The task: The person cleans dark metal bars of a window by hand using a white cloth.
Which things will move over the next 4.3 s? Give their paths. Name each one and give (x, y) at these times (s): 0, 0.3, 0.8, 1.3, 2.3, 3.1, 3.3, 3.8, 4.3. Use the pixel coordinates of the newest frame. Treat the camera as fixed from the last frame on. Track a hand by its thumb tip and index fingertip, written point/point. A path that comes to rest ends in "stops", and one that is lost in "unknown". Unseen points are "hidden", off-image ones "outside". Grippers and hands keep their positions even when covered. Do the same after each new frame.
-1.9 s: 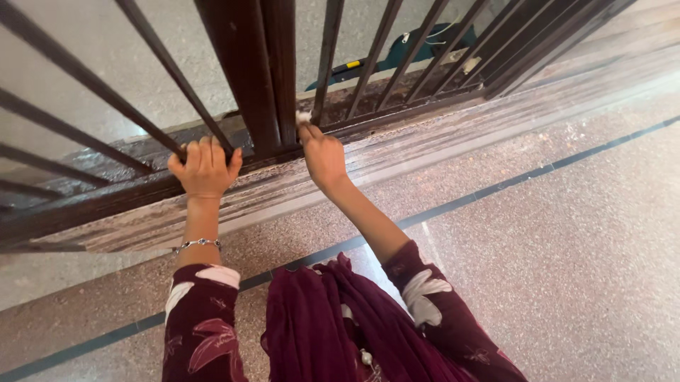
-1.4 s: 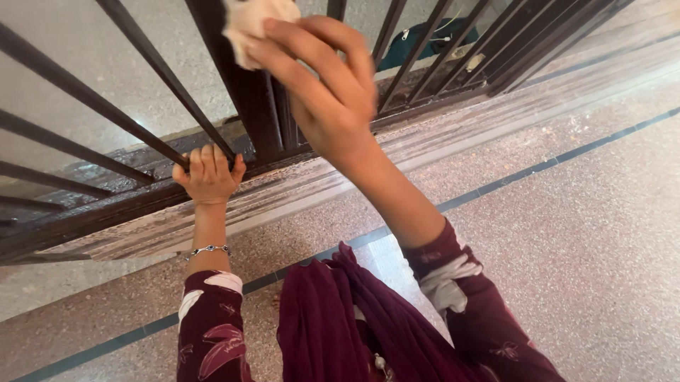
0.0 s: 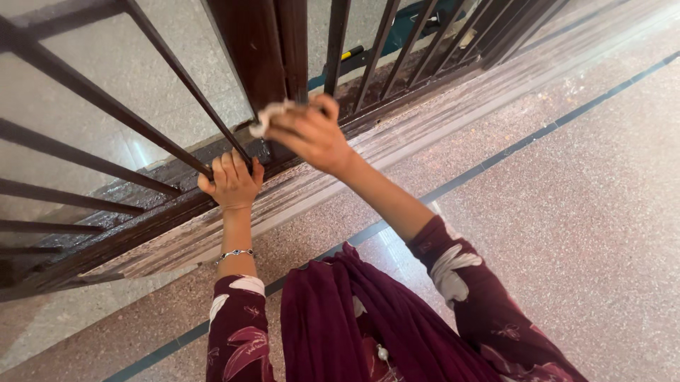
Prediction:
small white cloth: (270, 115) (273, 79) (291, 157) (342, 66) (311, 72) (303, 32) (307, 62) (302, 42) (299, 40)
left hand: (252, 158)/(233, 152) (252, 158)/(234, 152) (252, 157)/(234, 154) (291, 141)/(271, 125) (286, 88)/(273, 54) (298, 80)/(286, 71) (296, 76)/(294, 82) (304, 81)/(293, 75) (298, 81)/(294, 79)
right hand: (268, 136)/(262, 131) (273, 103)/(271, 98) (303, 164)/(294, 161) (344, 83)/(346, 70) (310, 75)/(303, 50) (300, 36)/(300, 20) (303, 64)/(298, 56) (301, 42)/(296, 40) (296, 37)/(292, 34)

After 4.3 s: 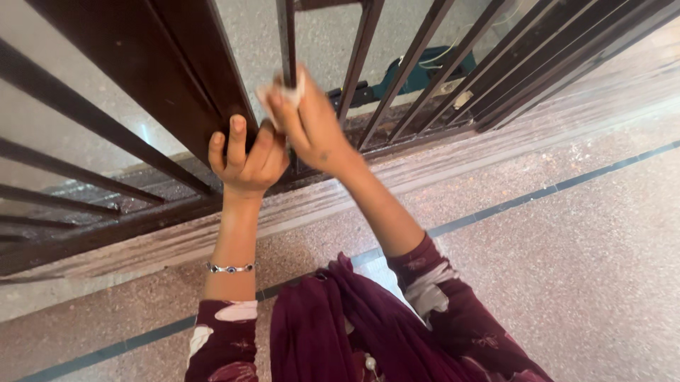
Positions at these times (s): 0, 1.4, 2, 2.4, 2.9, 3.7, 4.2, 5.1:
small white cloth: (280, 94) (321, 123) (327, 101) (324, 123) (317, 137) (311, 151) (322, 97) (314, 141)
left hand: (277, 130)/(275, 125) (301, 151)/(294, 139) (298, 152)/(287, 146) stops
right hand: (276, 93)/(276, 87) (323, 121)/(323, 119) (330, 96)/(321, 92) (329, 115)/(328, 108) (322, 135)/(316, 134) (319, 141)/(311, 144) (340, 89)/(321, 85) (318, 124)/(316, 124)

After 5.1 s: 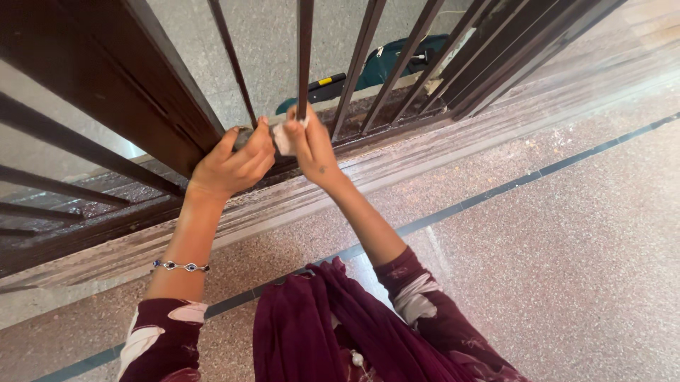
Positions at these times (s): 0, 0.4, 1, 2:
small white cloth: (286, 135) (283, 110) (309, 156) (333, 106)
right hand: (288, 117)/(288, 117) (285, 105)/(286, 79) (312, 154)/(302, 137) (337, 100)/(332, 89)

